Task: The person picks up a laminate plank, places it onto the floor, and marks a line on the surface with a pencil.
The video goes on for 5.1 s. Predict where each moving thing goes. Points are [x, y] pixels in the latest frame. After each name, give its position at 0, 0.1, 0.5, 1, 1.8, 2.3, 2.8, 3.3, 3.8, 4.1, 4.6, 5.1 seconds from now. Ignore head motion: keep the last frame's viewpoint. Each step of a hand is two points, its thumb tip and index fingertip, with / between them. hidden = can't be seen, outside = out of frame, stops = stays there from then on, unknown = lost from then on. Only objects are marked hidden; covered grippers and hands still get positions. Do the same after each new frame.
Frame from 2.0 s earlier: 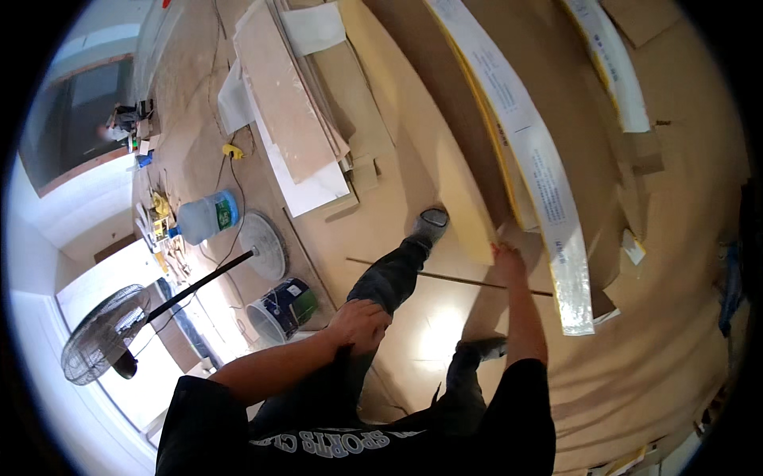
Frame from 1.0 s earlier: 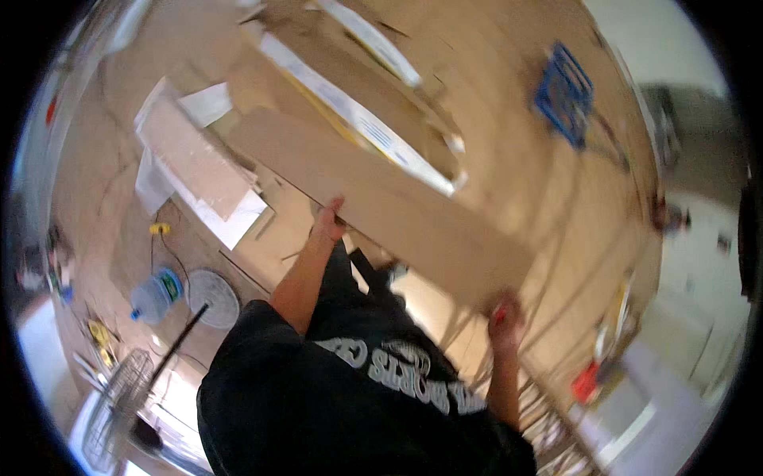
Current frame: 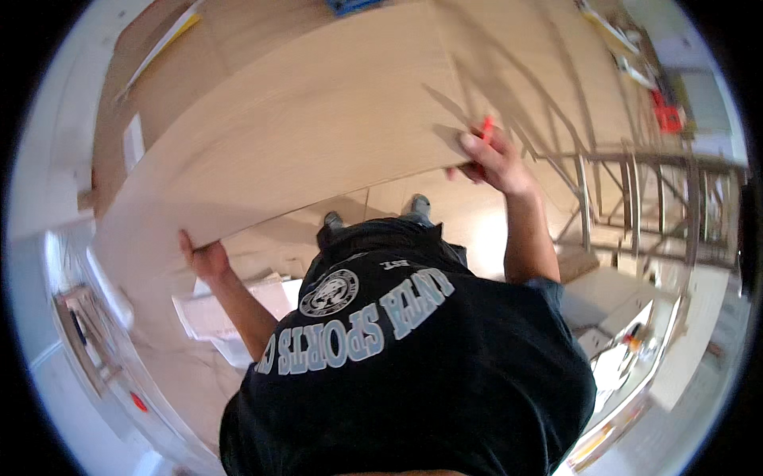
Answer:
light wood laminate plank: [244, 149] [207, 177] [130, 229] [140, 168] [169, 93] [177, 94] [215, 74] [315, 13] outside outside outside outside
red pencil: [486, 131] [491, 128] [504, 98] [377, 101] [476, 161] [476, 167] [480, 181] [494, 111] outside outside outside outside
left hand: [182, 233]/[184, 214] [182, 239]/[185, 222] [285, 195]/[270, 180] [265, 206]/[254, 195] [255, 195]/[257, 171] [263, 194]/[264, 170] [286, 153]/[287, 145] [340, 85]/[359, 76] [446, 8]/[444, 8] outside outside outside
right hand: [463, 134]/[465, 152] [467, 132]/[474, 147] [501, 86]/[497, 84] [342, 108]/[362, 119] [442, 147]/[442, 152] [447, 155]/[446, 159] [454, 163]/[456, 167] [478, 110]/[480, 105] outside outside unknown

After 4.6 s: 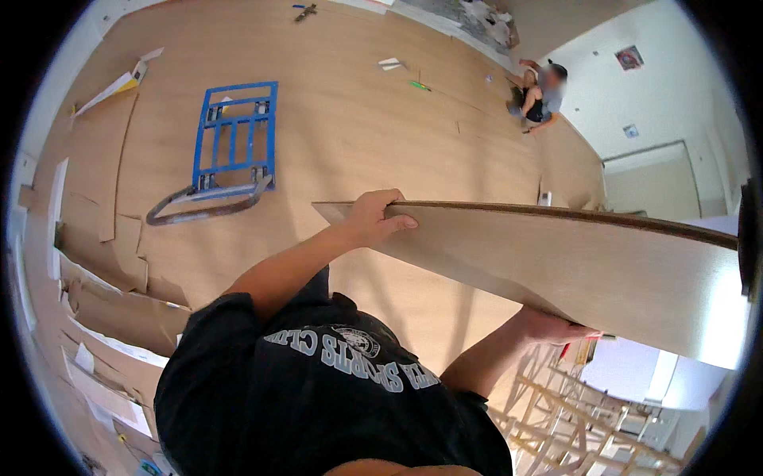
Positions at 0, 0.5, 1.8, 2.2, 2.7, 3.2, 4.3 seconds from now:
light wood laminate plank: [525, 252] [468, 75] outside outside [355, 3] [347, 16] [352, 20]
red pencil: [565, 350] [441, 153] [384, 12] [413, 6] [399, 31] hidden [387, 36]
left hand: [414, 224]/[402, 214] [437, 65]/[422, 64] outside outside outside outside/[336, 1] [338, 1]/[331, 3]
right hand: [598, 330]/[605, 295] [432, 146]/[431, 150] [383, 11]/[383, 13] [406, 4]/[405, 8] [394, 31]/[396, 31] [384, 39]/[386, 41] [381, 34]/[387, 35]

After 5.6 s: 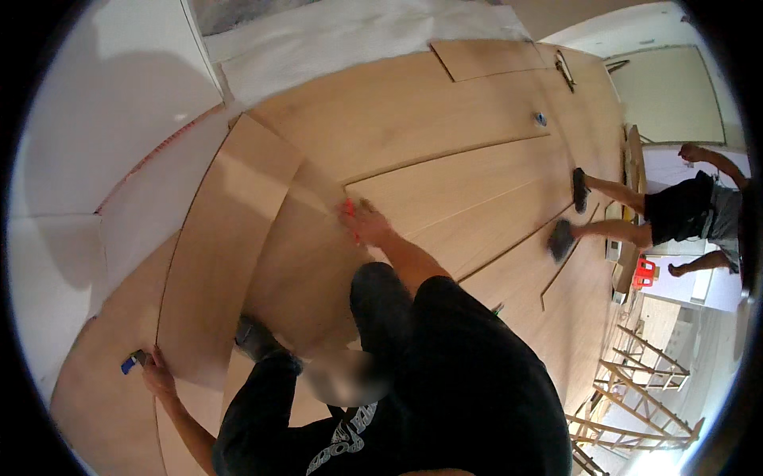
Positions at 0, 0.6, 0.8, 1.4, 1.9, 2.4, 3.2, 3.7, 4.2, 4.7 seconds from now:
light wood laminate plank: [200, 303] [220, 312] [230, 288] [233, 240] [253, 234] [210, 255] [249, 226] [227, 245] [190, 261] [166, 279]
red pencil: [353, 220] [380, 215] [391, 213] [421, 178] [415, 162] [421, 163] [398, 193] [397, 178] [291, 175] [184, 241]
left hand: [154, 347]/[156, 355] [187, 290]/[187, 303] [208, 261]/[204, 274] [223, 214]/[221, 221] [146, 360]/[140, 362] [152, 345]/[139, 350] [168, 311]/[153, 309] [164, 307]/[144, 314] [152, 317]/[138, 323] [148, 331]/[138, 335]
right hand: [358, 238]/[342, 218] [372, 218]/[377, 214] [370, 205]/[363, 202] [398, 180]/[399, 178] [402, 174]/[406, 177] [406, 170]/[410, 173] [395, 188]/[404, 186] [374, 181]/[387, 175] [281, 188]/[277, 170] [184, 256]/[173, 237]

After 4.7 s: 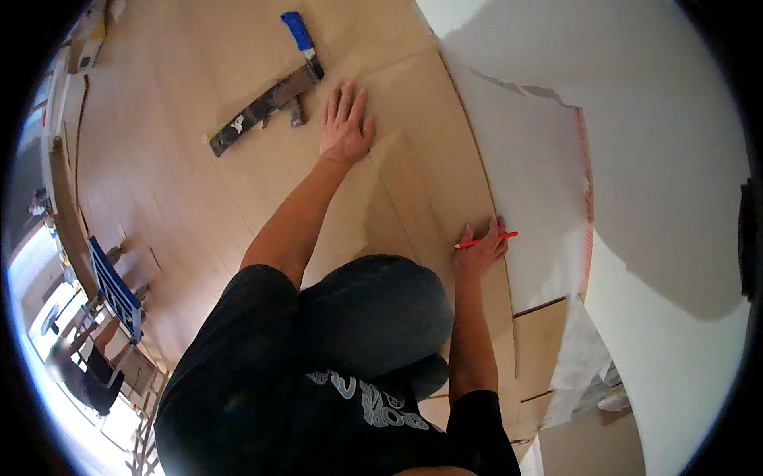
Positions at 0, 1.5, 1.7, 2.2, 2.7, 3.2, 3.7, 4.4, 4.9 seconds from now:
light wood laminate plank: [451, 202] [449, 195] [448, 206] [462, 242] [460, 220] [452, 215] [440, 216] [437, 226] [436, 226]
red pencil: [486, 239] [486, 235] [489, 240] [476, 213] [430, 390] [446, 394] [515, 353] [517, 329] [516, 330]
left hand: [372, 117]/[365, 90] [373, 124]/[363, 93] [385, 122]/[377, 90] [373, 105]/[365, 72] [375, 128]/[380, 91] [360, 124]/[372, 97] [345, 126]/[363, 120] [359, 140]/[364, 103] [356, 133]/[364, 102]
right hand: [468, 226]/[494, 218] [471, 227]/[493, 217] [472, 229]/[495, 220] [460, 213]/[488, 207] [432, 383]/[443, 380] [448, 387]/[458, 383] [519, 345]/[521, 334] [512, 316]/[514, 315] [512, 317]/[513, 316]

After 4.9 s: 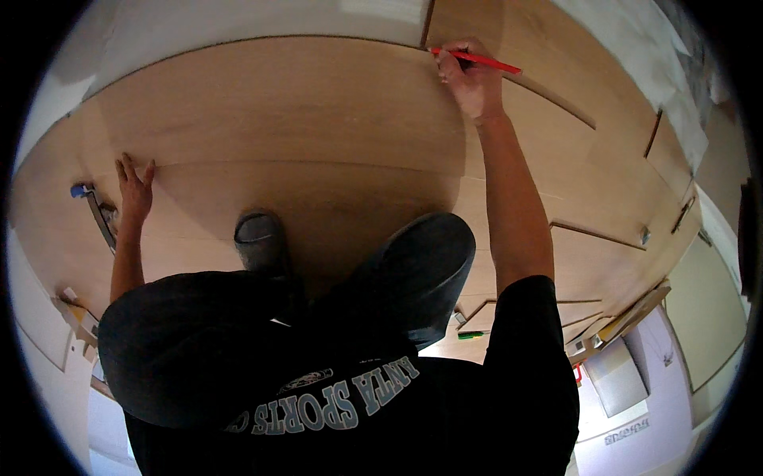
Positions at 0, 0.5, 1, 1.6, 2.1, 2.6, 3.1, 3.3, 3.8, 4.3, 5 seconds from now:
light wood laminate plank: [310, 100] [308, 98] [306, 97] [282, 91] [250, 83] [245, 79] [277, 32] [291, 10] outside outside outside
red pencil: [476, 59] [476, 62] [474, 70] [406, 134] [429, 146] [436, 145] [499, 128] [515, 115] [517, 104] [512, 98] [514, 92]
right hand: [441, 53]/[444, 52] [439, 55]/[443, 54] [443, 63]/[442, 61] [384, 130]/[404, 98] [407, 153]/[430, 109] [420, 152]/[432, 110] [491, 135]/[501, 94] [507, 120]/[508, 82] [505, 111]/[514, 70] [502, 96]/[510, 65] [503, 92]/[509, 57]

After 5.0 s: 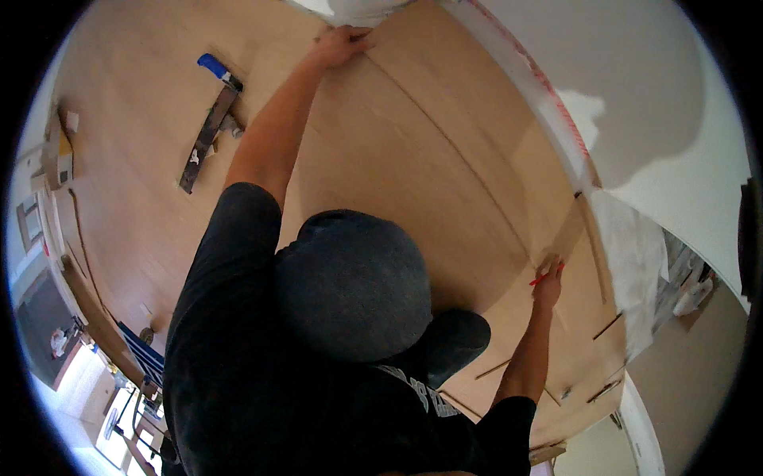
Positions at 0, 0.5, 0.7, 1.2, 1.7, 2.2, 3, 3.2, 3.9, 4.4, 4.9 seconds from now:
light wood laminate plank: [507, 129] [511, 129] [512, 130] [504, 138] [500, 142] [501, 137] [511, 134] [511, 134] [517, 134] [503, 139] [506, 144]
left hand: [374, 46]/[368, 32] [376, 39]/[373, 30] [375, 40]/[370, 33] [361, 35]/[358, 27] [358, 33]/[354, 26] [357, 34]/[355, 28] [368, 36]/[363, 33] [350, 30]/[349, 29] [355, 42]/[351, 33] [348, 35]/[340, 27] [349, 34]/[341, 24]
right hand: [540, 270]/[557, 253] [543, 271]/[562, 254] [540, 274]/[553, 259] [547, 266]/[559, 253] [549, 262]/[562, 246] [551, 260]/[564, 245] [554, 261]/[566, 248] [551, 258]/[562, 245] [547, 259]/[560, 247] [545, 266]/[559, 247] [549, 257]/[563, 243]

